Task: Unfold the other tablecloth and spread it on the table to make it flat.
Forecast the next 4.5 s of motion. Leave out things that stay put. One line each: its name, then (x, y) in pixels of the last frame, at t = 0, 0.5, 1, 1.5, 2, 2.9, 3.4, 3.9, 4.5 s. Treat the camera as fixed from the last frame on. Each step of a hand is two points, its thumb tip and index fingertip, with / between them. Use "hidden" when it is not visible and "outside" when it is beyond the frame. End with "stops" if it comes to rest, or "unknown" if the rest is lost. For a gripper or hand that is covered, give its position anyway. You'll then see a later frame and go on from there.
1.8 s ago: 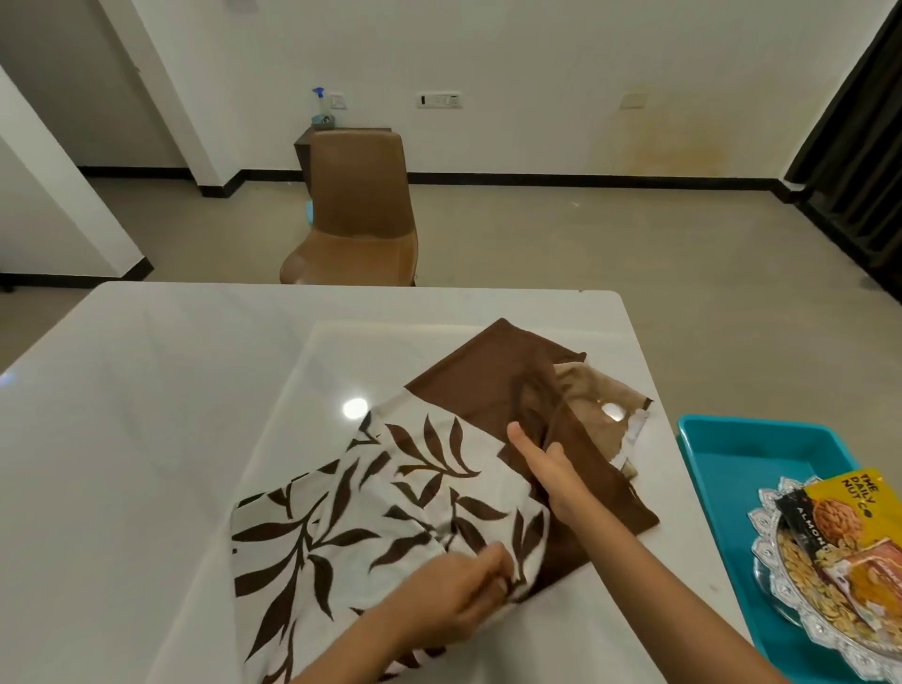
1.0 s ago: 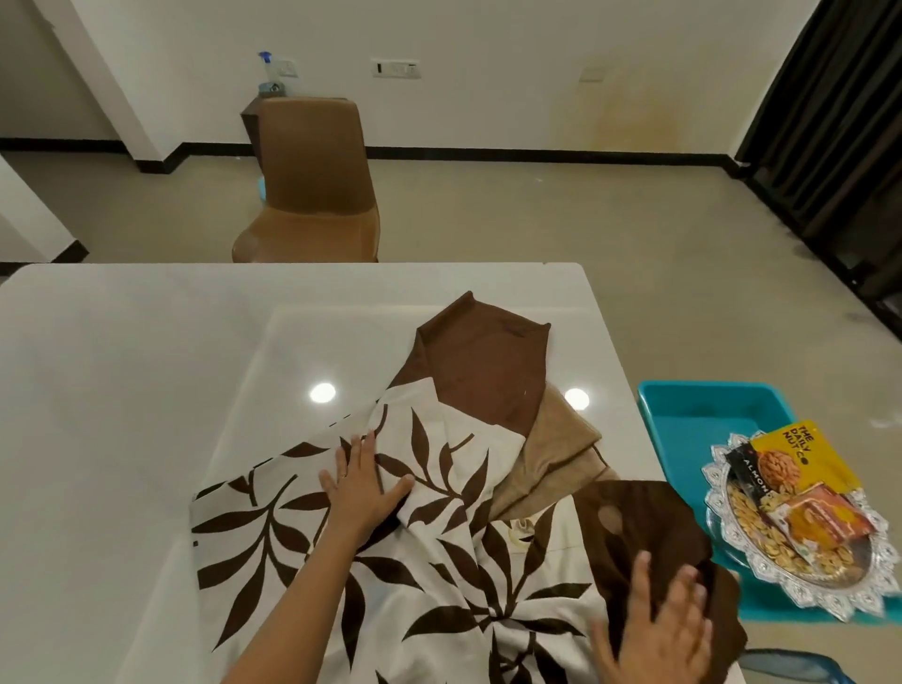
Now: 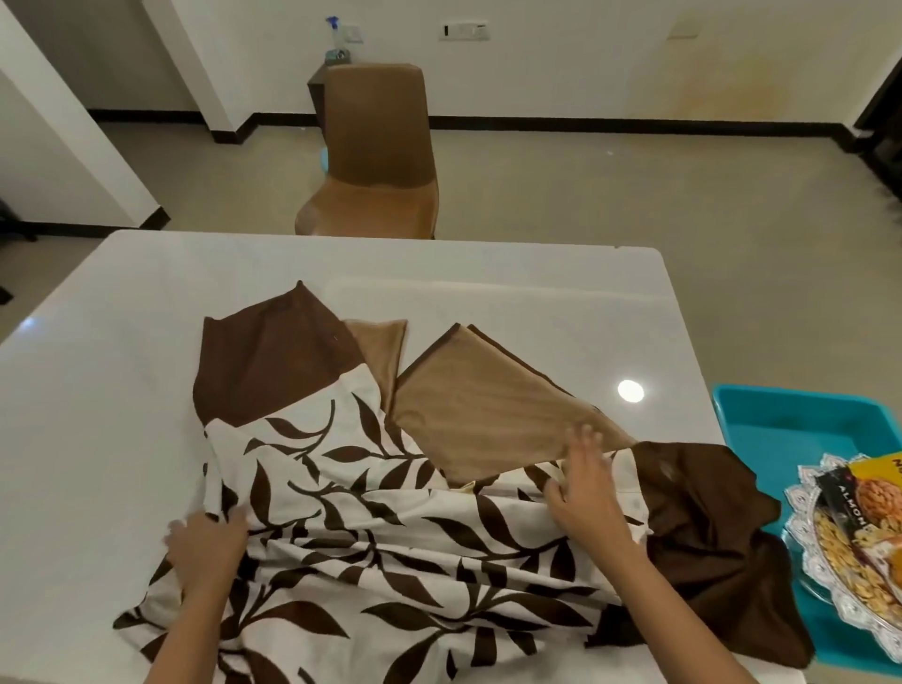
brown and white leaf-print tablecloth: (430, 536) (430, 482) (475, 449) (440, 445) (439, 447) (484, 405) (473, 413) (485, 402) (496, 384)
left hand: (236, 518)/(215, 536) (304, 325)/(290, 315) (309, 418)/(286, 407) (257, 459)/(211, 450) (494, 445)/(458, 407) (528, 415)/(519, 370) (613, 439)/(594, 392) (607, 413)/(577, 377) (610, 345)/(579, 315)
right hand: (545, 474)/(572, 427) (598, 331)/(599, 335) (665, 410)/(701, 382) (536, 514)/(573, 477) (556, 483)/(573, 444) (620, 575)/(656, 559) (718, 480)/(740, 450) (641, 366)/(649, 338) (619, 329)/(622, 304)

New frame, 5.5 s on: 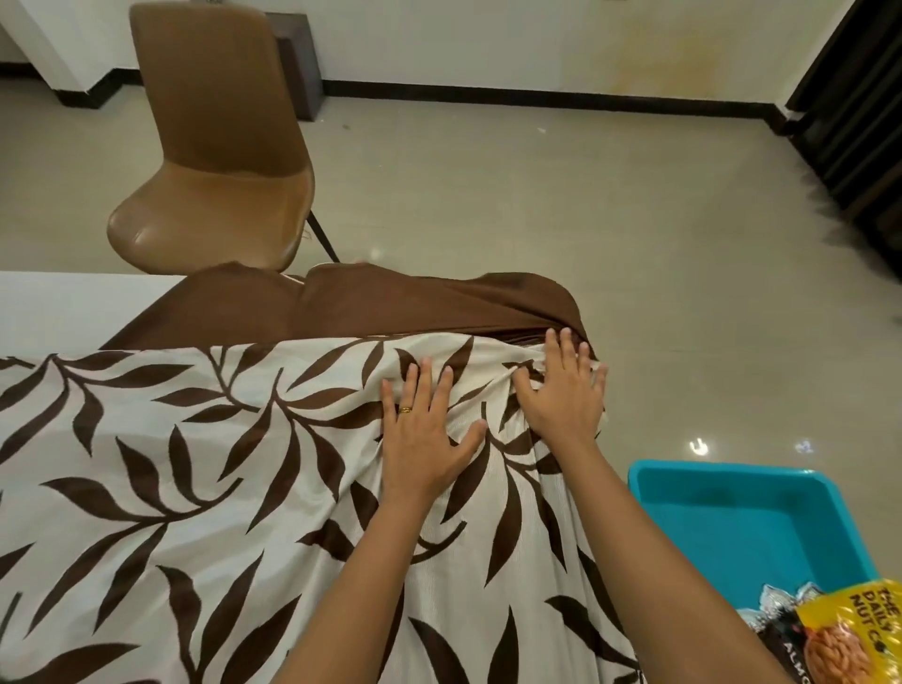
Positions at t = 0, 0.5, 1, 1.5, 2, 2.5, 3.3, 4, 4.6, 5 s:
brown and white leaf-print tablecloth: (310, 487) (318, 478) (318, 489) (313, 597) outside outside outside (461, 658) (461, 648) outside
left hand: (480, 417)/(446, 367) (474, 404)/(452, 360) (482, 420)/(470, 370) (230, 643)/(192, 574) outside outside outside outside/(196, 653) (326, 649)/(327, 642) outside
right hand: (525, 368)/(559, 334) (495, 367)/(508, 324) (527, 386)/(573, 349) outside/(579, 672) outside outside outside (628, 615)/(639, 594) outside/(556, 618) outside/(587, 649)

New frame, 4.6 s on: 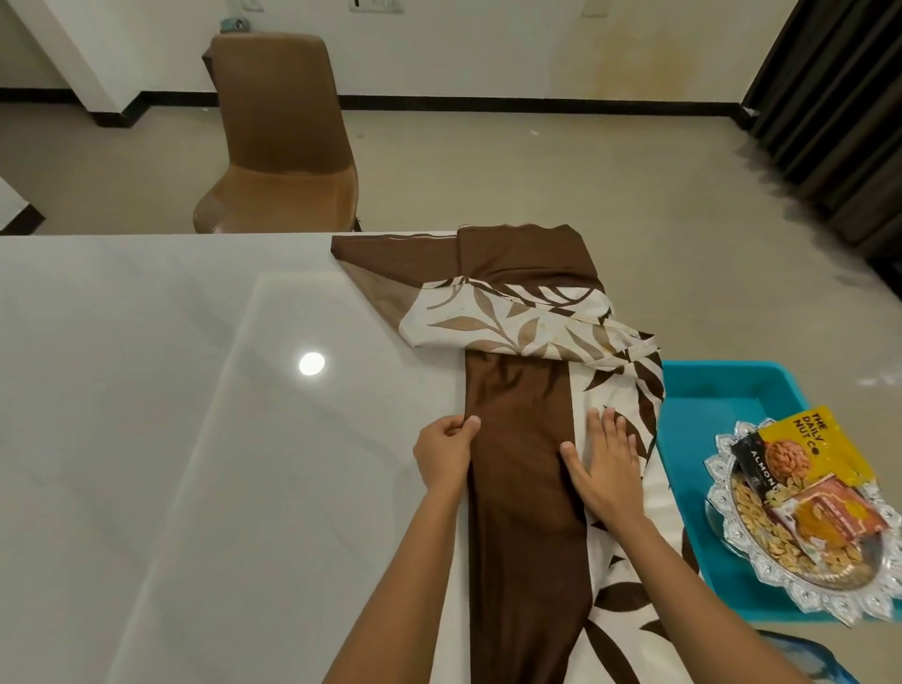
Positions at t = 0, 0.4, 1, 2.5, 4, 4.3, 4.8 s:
brown and white leaf-print tablecloth: (550, 416) (502, 451) (413, 498) (356, 502) (308, 555) (252, 560) (123, 575)
left hand: (471, 416)/(467, 420) (264, 423)/(271, 433) (211, 528)/(182, 483) (129, 464)/(87, 454) (52, 613)/(24, 557) (1, 630)/outside outside
right hand: (574, 439)/(603, 408) (586, 454)/(623, 426) (543, 460)/(587, 430) (411, 529)/(428, 465) (297, 593)/(333, 528) (304, 603)/(334, 531) (275, 576)/(310, 524)

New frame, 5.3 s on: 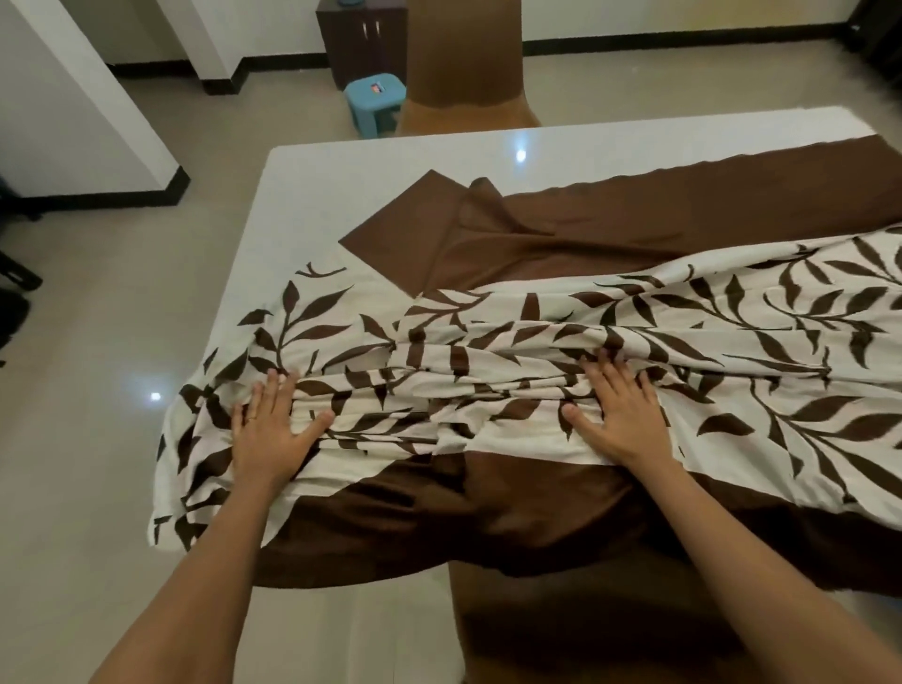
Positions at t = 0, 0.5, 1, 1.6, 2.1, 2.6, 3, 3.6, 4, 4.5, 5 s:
brown and white leaf-print tablecloth: (543, 367) (535, 359) (475, 351) (459, 337) (485, 320) (453, 304) (422, 292) (439, 259) (460, 234) (481, 235) (471, 240)
left hand: (328, 411)/(293, 370) (255, 399)/(211, 365) (336, 361)/(319, 331) (299, 322)/(302, 287) (297, 270)/(283, 245) (323, 280)/(338, 247) (310, 242)/(330, 209) (333, 183)/(336, 177) (338, 167)/(359, 150) (356, 153)/(368, 140) (355, 137)/(351, 154)
right hand: (565, 405)/(584, 360) (569, 401)/(588, 359) (394, 388)/(418, 346) (398, 386)/(423, 344) (401, 383)/(427, 342) (318, 295)/(358, 278) (311, 297)/(351, 278) (321, 290)/(356, 275) (349, 206)/(391, 208) (352, 192)/(392, 191) (333, 183)/(369, 177)

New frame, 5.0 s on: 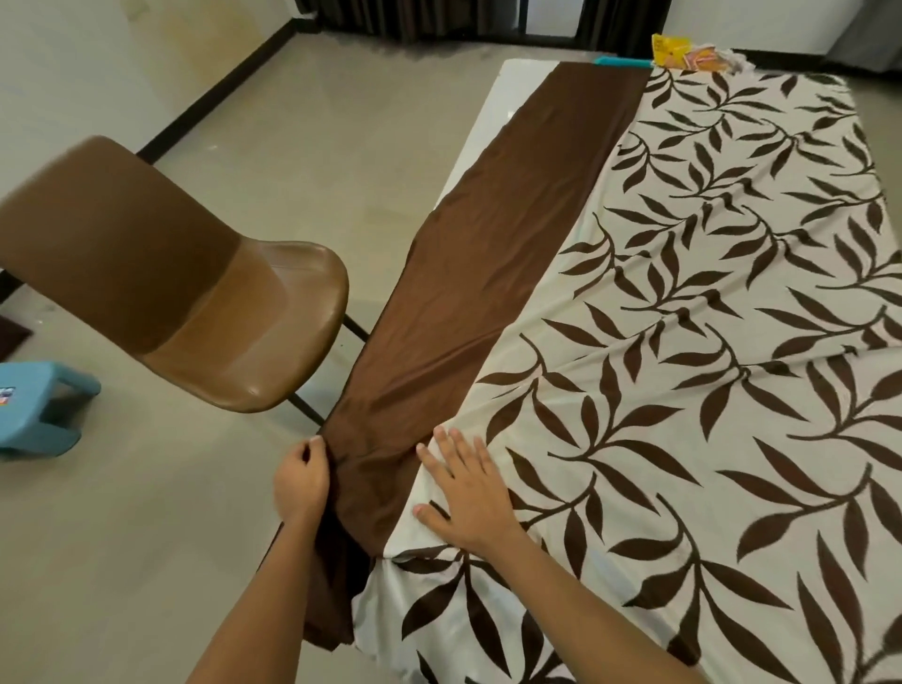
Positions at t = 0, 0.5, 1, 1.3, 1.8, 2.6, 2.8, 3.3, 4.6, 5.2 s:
brown and white leaf-print tablecloth: (648, 353) (597, 365) (617, 397) (610, 397) (621, 404) (599, 393) (545, 380) (533, 369) (580, 223) (586, 183)
left hand: (315, 438)/(324, 458) (232, 503)/(214, 523) (416, 443)/(406, 397) (443, 447)/(430, 398) (521, 497)/(511, 440) (387, 456)/(396, 413) (349, 437)/(368, 402) (408, 380)/(438, 360) (498, 190)/(523, 182) (482, 178)/(493, 180)
right hand: (416, 498)/(423, 442) (388, 498)/(402, 442) (446, 508)/(490, 462) (583, 542)/(639, 514) (625, 599)/(681, 563) (426, 459)/(438, 414) (367, 433)/(395, 403) (367, 428)/(390, 408) (471, 203)/(504, 208) (467, 192)/(480, 202)

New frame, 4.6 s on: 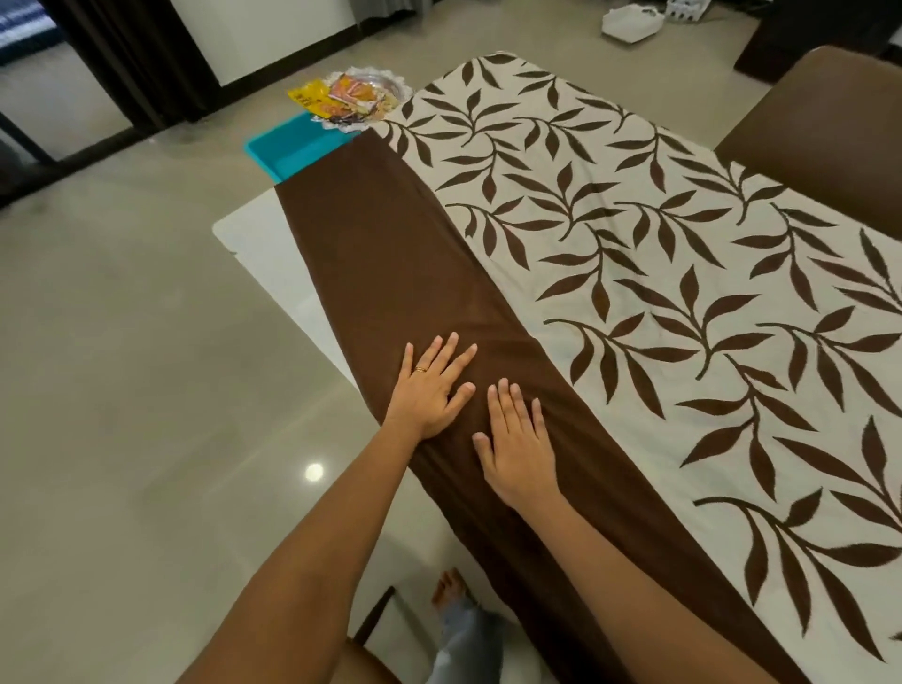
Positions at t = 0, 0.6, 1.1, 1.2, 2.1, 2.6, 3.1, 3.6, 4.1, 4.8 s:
brown and white leaf-print tablecloth: (634, 338) (586, 298) (539, 261) (525, 253) (403, 214) (422, 222) (430, 215) (455, 238) (471, 257) (573, 319)
left hand: (469, 378)/(470, 342) (447, 387)/(437, 371) (377, 298)/(375, 270) (369, 304)/(369, 277) (249, 251)/(245, 232) (309, 225)/(315, 196) (268, 210)/(274, 189) (348, 240)/(361, 211) (359, 246)/(373, 220) (539, 385)/(557, 354)
right hand: (480, 426)/(497, 387) (466, 421)/(466, 409) (411, 357)/(428, 323) (404, 362)/(422, 338) (270, 297)/(302, 262) (346, 259)/(390, 242) (308, 244)/(349, 219) (373, 267)/(416, 256) (386, 265)/(417, 249) (535, 413)/(562, 385)

